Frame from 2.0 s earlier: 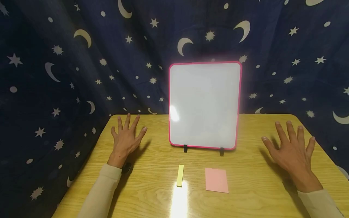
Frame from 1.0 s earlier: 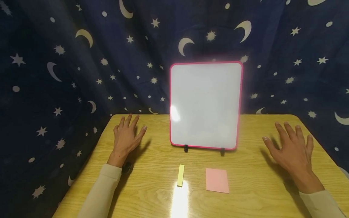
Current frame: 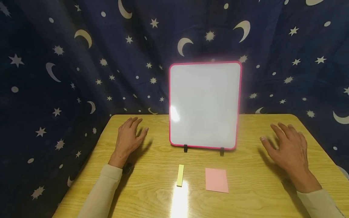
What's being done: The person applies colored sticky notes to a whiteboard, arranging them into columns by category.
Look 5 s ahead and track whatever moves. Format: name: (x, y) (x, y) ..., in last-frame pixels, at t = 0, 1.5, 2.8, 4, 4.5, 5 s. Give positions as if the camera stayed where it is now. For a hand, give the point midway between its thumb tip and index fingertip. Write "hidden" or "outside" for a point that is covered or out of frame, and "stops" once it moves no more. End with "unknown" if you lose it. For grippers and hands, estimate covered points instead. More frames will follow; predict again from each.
left hand: (145, 124) (157, 128) (172, 137) (185, 148) (193, 152) (198, 159)
right hand: (270, 132) (256, 137) (245, 145) (238, 151) (234, 155) (230, 159)

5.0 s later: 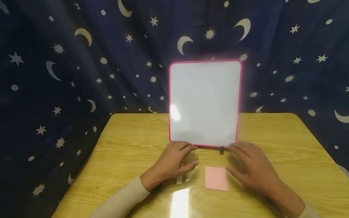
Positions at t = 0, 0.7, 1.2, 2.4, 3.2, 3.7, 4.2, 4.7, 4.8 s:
left hand: (198, 157) (204, 163) (209, 170) (213, 184) (213, 184) (213, 183) (214, 184) (213, 181) (212, 181)
right hand: (230, 157) (226, 164) (223, 169) (220, 184) stops

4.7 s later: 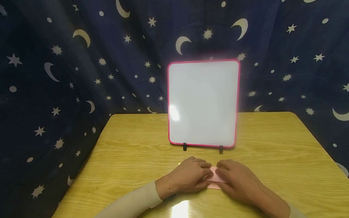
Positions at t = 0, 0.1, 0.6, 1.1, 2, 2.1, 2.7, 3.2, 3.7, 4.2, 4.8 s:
left hand: (212, 180) (212, 180) (211, 180) (215, 177) (218, 188) (219, 190) (217, 198) (213, 198) stops
right hand: (220, 181) (220, 182) (224, 180) (219, 176) stops

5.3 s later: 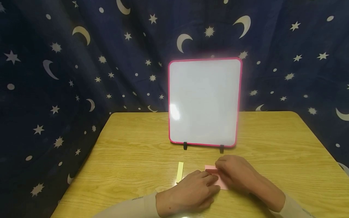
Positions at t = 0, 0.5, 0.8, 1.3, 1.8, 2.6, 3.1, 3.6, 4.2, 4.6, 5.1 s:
pink square sticky note: (214, 170) (214, 169) (215, 168) (214, 168) (215, 167) (214, 166) (214, 165) (215, 160) (215, 152) (216, 148) (217, 145)
right hand: (223, 174) (221, 174) (220, 173) (219, 173) (221, 172) (221, 171) (221, 169) (224, 163) (225, 155) (229, 152) (227, 145)

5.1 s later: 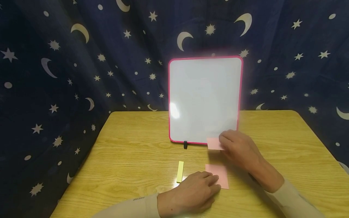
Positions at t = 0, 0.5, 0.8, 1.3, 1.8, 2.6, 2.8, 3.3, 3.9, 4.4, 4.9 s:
pink square sticky note: (218, 144) (217, 137) (217, 135) (217, 131) (216, 129) (218, 120) (218, 118) (218, 113) (219, 107) (218, 102) (221, 99)
right hand: (228, 144) (225, 137) (226, 136) (225, 132) (224, 129) (226, 122) (226, 120) (226, 115) (227, 109) (225, 103) (229, 100)

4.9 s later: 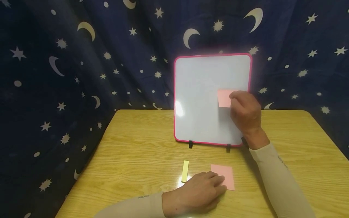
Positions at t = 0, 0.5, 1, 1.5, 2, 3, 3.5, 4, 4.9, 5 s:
right hand: (236, 100) (237, 99) (234, 98) (232, 98) (232, 98) (232, 98) (232, 102) (232, 103) (231, 107) (231, 108)

